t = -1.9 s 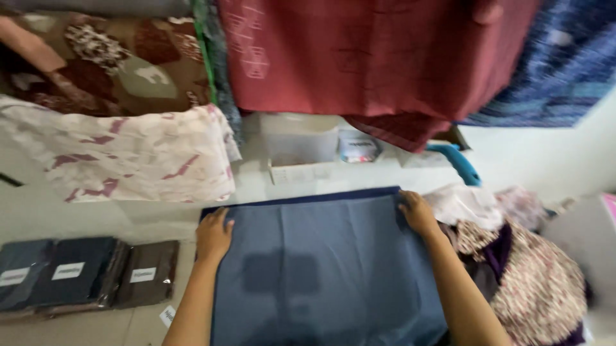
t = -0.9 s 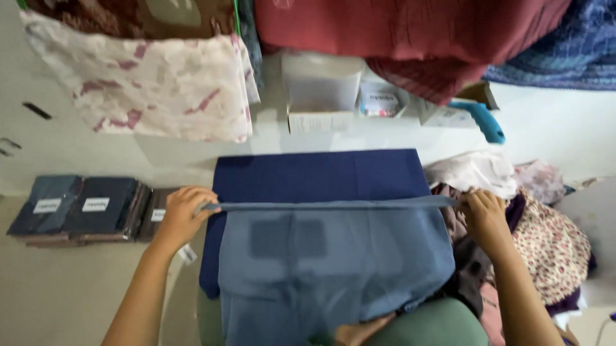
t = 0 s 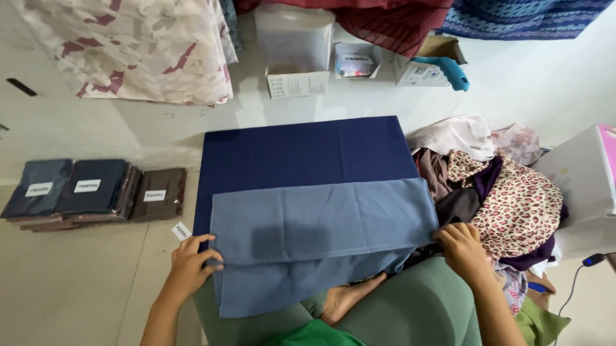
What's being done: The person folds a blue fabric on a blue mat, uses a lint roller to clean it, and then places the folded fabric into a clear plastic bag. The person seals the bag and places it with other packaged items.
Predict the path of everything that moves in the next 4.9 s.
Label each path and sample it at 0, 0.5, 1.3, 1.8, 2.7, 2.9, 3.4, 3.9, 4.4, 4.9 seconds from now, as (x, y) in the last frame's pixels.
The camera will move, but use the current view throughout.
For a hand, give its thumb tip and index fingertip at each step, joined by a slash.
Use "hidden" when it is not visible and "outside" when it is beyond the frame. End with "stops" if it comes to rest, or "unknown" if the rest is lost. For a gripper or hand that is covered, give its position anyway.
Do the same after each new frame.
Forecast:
grey-blue fabric: (320, 242) (319, 240) (308, 189) (307, 183) (309, 177) (309, 177) (309, 177) (308, 161) (307, 153) (307, 155)
left hand: (221, 269)/(221, 266) (227, 196)/(227, 187) (180, 142)/(175, 140) (219, 135)/(211, 136) (239, 145)/(232, 127) (224, 168)/(222, 155) (214, 247)/(227, 219) (200, 183)/(195, 183) (216, 136)/(214, 140) (217, 142)/(211, 153)
right hand: (445, 245)/(435, 237) (414, 183)/(413, 173) (441, 121)/(449, 124) (383, 123)/(390, 124) (391, 136)/(400, 123) (400, 170)/(407, 150) (417, 224)/(402, 204) (425, 169)/(423, 170) (393, 124)/(397, 128) (388, 122)/(396, 119)

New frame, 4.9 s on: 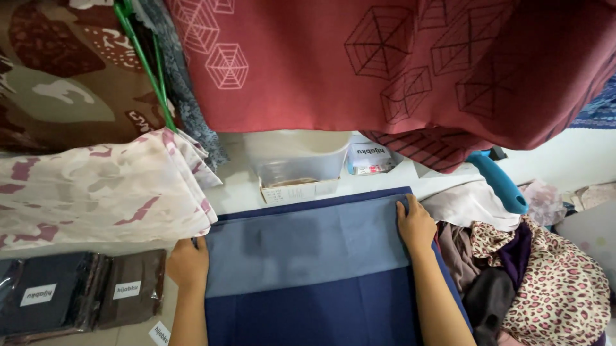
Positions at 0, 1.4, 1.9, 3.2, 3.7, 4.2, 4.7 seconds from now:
grey-blue fabric: (308, 248) (318, 279) (321, 283) stops
lint roller with turquoise handle: (486, 167) (486, 167) (486, 167) (500, 196) (266, 317) (454, 275) (296, 286)
left hand: (199, 236)/(192, 248) (209, 262)/(203, 261) (298, 288)/(292, 262) (238, 291)/(225, 266) stops
right hand: (399, 204)/(407, 198) (419, 225)/(425, 225) (328, 283)/(327, 255) (499, 232)/(507, 204) (294, 318)/(267, 309) (486, 281)/(461, 271) (319, 282)/(299, 280)

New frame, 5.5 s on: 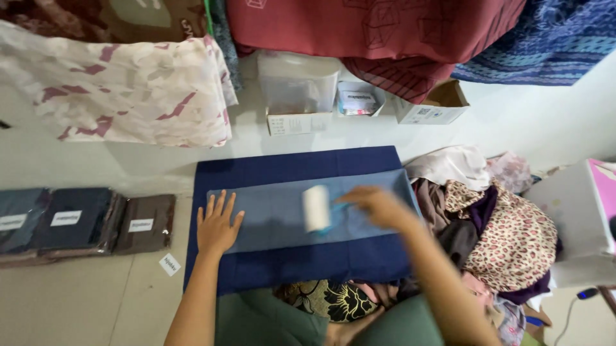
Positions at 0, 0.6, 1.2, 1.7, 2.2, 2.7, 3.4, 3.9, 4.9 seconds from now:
grey-blue fabric: (308, 211) (308, 211) (308, 211) (317, 211) (315, 211) (331, 204) (351, 205) (355, 205) (369, 207)
lint roller with turquoise handle: (328, 208) (393, 209) (461, 146) (453, 102) (458, 111) stops
left hand: (243, 213)/(234, 195) (245, 213)/(236, 194) (211, 208)/(205, 195) (226, 219)/(213, 230) (226, 225)/(219, 200) (277, 197)/(267, 156) (400, 204)/(393, 175) (422, 212)/(410, 176) (312, 200)/(322, 192)
right hand: (359, 219)/(334, 202) (415, 209)/(402, 204) (487, 167)/(478, 147) (456, 108)/(461, 91) (317, 247)/(301, 187) (321, 252)/(308, 187) (396, 206)/(403, 186) (408, 205)/(411, 183) (325, 238)/(324, 239)

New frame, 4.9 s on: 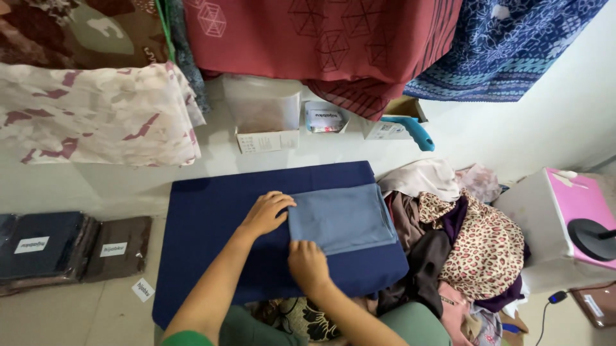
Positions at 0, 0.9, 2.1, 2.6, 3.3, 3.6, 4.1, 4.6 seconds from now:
grey-blue fabric: (342, 219) (292, 180) (288, 241) (282, 226) (286, 228) (294, 216) (290, 233) (288, 231)
left hand: (286, 214)/(296, 205) (247, 148)/(242, 143) (260, 269)/(260, 264) (250, 206)/(246, 211) (264, 207)/(254, 208) (278, 233)/(266, 226) (267, 227)/(258, 233) (269, 221)/(260, 222)
right hand: (298, 251)/(297, 252) (341, 134)/(337, 131) (329, 255)/(327, 247) (306, 196)/(307, 197) (299, 198)/(305, 197) (318, 230)/(326, 224) (310, 220)/(316, 225) (297, 207)/(286, 199)

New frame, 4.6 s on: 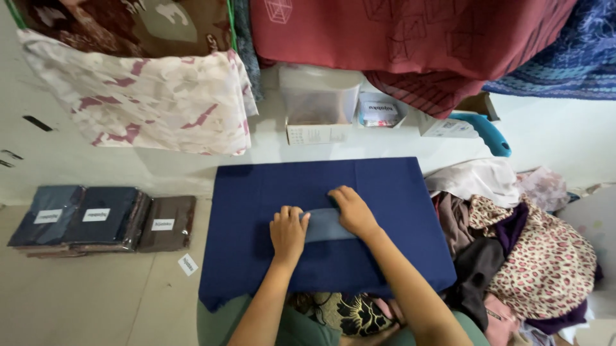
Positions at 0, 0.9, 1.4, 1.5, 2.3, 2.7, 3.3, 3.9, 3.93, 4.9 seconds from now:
grey-blue fabric: (325, 225) (348, 255) (387, 240) (386, 238) (389, 239) (390, 238) (383, 243) (366, 258) (367, 258) (395, 241)
clear plastic bag: hidden hidden hidden hidden (333, 131) (299, 232) (293, 241) (286, 243) (286, 243) (288, 201)
left hand: (309, 215)/(299, 214) (345, 213)/(340, 217) (348, 108)/(340, 78) (341, 96)/(334, 87) (349, 185)/(348, 176) (293, 263)/(296, 259) (323, 244)/(318, 240) (315, 236)/(314, 235) (315, 236)/(315, 236) (302, 185)/(298, 184)
right hand: (338, 202)/(328, 193) (347, 252)/(338, 231) (390, 233)/(388, 213) (391, 232)/(389, 212) (394, 233)/(393, 212) (397, 232)/(396, 212) (388, 237)/(384, 218) (366, 250)/(356, 235) (367, 249)/(358, 233) (399, 235)/(396, 215)

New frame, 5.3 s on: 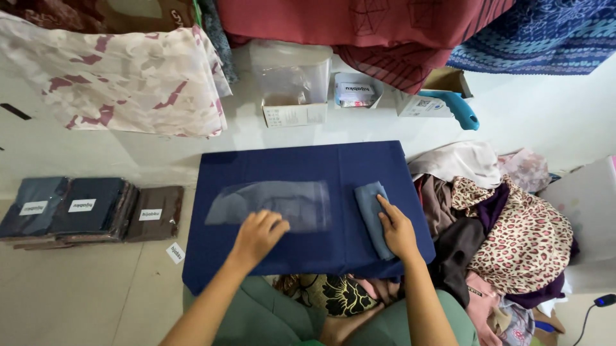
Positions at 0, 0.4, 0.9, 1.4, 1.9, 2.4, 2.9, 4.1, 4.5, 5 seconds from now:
grey-blue fabric: (376, 220) (374, 220) (350, 241) (337, 236) (329, 240) (316, 221) (312, 212) (328, 218) (322, 212) (310, 209)
clear plastic bag: (269, 205) (281, 214) (279, 212) (287, 217) (284, 217) (294, 207) (293, 201) (307, 207) (300, 204) (293, 202)
left hand: (286, 223)/(284, 226) (298, 241)/(288, 237) (313, 221)/(310, 221) (320, 213)/(319, 211) (314, 214)/(314, 214) (304, 213)/(303, 192) (304, 202)/(307, 185) (331, 211)/(335, 193) (330, 214)/(333, 195) (328, 211)/(330, 191)
right hand: (381, 214)/(378, 196) (379, 213)/(374, 195) (352, 237)/(341, 222) (335, 231)/(319, 224) (328, 229)/(327, 210) (326, 225)/(319, 194) (324, 216)/(306, 199) (352, 256)/(342, 232) (340, 236)/(326, 230) (340, 242)/(334, 226)

